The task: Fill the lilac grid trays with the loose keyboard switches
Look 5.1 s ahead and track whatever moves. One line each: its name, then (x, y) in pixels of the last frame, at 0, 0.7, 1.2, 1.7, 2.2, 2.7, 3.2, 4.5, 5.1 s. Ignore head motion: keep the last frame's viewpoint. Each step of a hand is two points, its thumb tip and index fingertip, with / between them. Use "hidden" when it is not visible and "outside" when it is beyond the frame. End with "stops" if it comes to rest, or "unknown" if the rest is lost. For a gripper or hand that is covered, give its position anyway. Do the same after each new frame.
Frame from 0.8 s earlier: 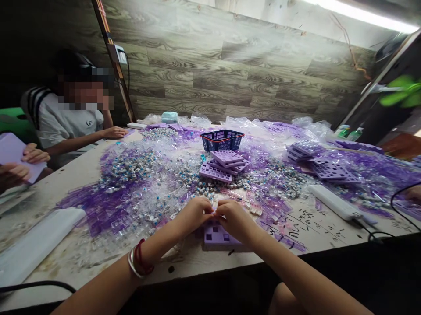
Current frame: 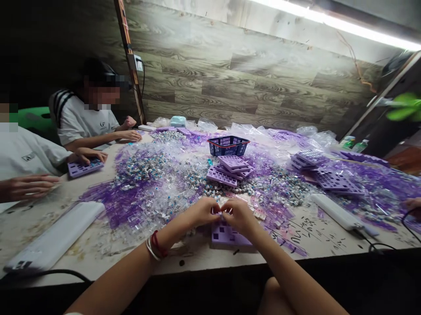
left hand: (217, 216)/(219, 217) (193, 192)/(198, 191) (204, 199)/(207, 201) (204, 198)/(205, 200) (205, 199)/(206, 201) (205, 200)/(208, 200) (207, 193)/(210, 195) (206, 202)/(215, 200) (208, 207)/(217, 205)
right hand: (226, 214)/(219, 217) (222, 200)/(216, 198) (228, 212)/(224, 210) (219, 218)/(211, 219) (217, 217)/(210, 217) (218, 216)/(211, 218) (220, 215)/(213, 218) (218, 215)/(212, 217) (247, 202)/(240, 196)

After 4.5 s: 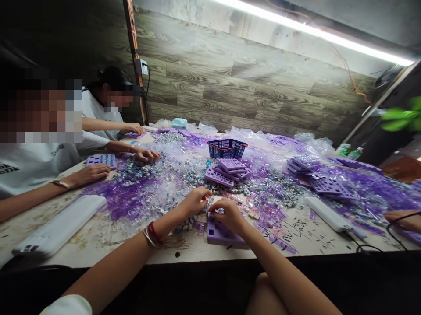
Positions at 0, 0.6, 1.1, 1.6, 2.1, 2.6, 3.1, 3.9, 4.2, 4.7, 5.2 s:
left hand: (204, 199)/(212, 198) (206, 204)/(214, 203) (210, 203)/(215, 201) (213, 211)/(216, 206) (213, 212)/(214, 209) (213, 213)/(214, 208) (213, 215)/(213, 211) (212, 216)/(211, 215) stops
right hand: (215, 212)/(209, 213) (242, 199)/(236, 194) (253, 206)/(246, 204) (235, 213)/(229, 212) (215, 210)/(214, 210) (217, 211)/(215, 210) (217, 214)/(214, 212) (214, 214)/(210, 218) (213, 215)/(210, 219) (213, 216)/(213, 221) (215, 213)/(213, 219)

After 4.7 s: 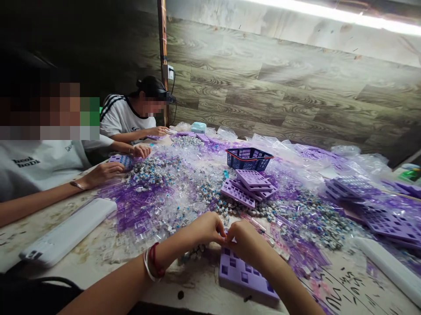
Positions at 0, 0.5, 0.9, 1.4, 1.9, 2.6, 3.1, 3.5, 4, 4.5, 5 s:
left hand: (227, 246)/(226, 244) (225, 245)/(225, 245) (225, 245)/(226, 244) (219, 223)/(222, 222) (201, 202)/(207, 201) (203, 195)/(206, 200) unknown
right hand: (227, 243)/(226, 249) (231, 241)/(227, 247) (229, 244)/(225, 247) (231, 232)/(226, 232) (229, 216)/(226, 216) (229, 207)/(228, 202) (239, 214)/(240, 205) (246, 218)/(244, 211) (226, 216)/(229, 208) (224, 216)/(226, 214) (226, 212)/(227, 206)

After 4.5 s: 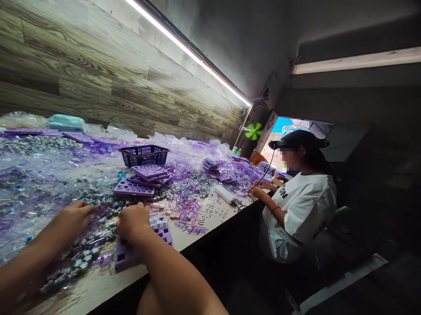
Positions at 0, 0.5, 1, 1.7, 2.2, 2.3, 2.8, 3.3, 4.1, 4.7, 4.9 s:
left hand: (90, 209)/(97, 209) (95, 207)/(98, 206) (124, 218)/(132, 216) (133, 224)/(142, 227) (133, 225)/(142, 228) (134, 224)/(142, 227) (133, 225)/(141, 227) (133, 225)/(141, 227) (134, 227)/(139, 232) (135, 231)/(141, 235) (137, 231)/(143, 234)
right hand: (119, 222)/(123, 219) (120, 216)/(122, 210) (147, 222)/(141, 220) (157, 236)/(152, 233) (157, 236)/(151, 235) (156, 236)/(151, 235) (157, 233)/(153, 233) (157, 233)/(152, 233) (167, 229)/(163, 228) (157, 235)/(150, 236) (157, 235)/(149, 236)

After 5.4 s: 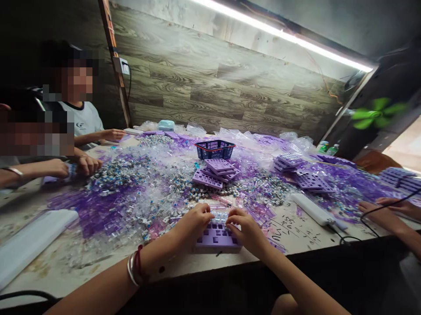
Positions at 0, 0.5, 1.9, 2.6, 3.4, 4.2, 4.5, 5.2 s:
lilac grid tray: (218, 232) (218, 232) (218, 232) (218, 232) (218, 232) (222, 231) (221, 231) (221, 223)
left hand: (208, 218)/(212, 224) (209, 217)/(214, 222) (225, 225)/(230, 223) (227, 226)/(225, 231) (227, 225)/(224, 232) (225, 229)/(229, 211) (222, 226)/(226, 211) (228, 226)/(224, 202)
right hand: (228, 224)/(225, 228) (228, 224)/(225, 226) (234, 226)/(230, 223) (231, 227)/(229, 234) (231, 230)/(226, 233) (226, 221)/(229, 215) (225, 224)/(229, 211) (223, 221)/(220, 211)

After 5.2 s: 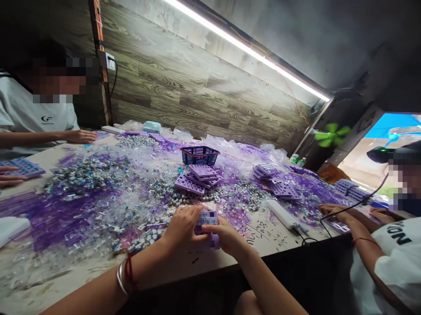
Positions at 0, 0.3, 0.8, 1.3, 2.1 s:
left hand: (207, 232)/(205, 208) (204, 232)/(205, 210) (202, 233)/(206, 213) (204, 219)/(205, 208) (205, 222)/(208, 210)

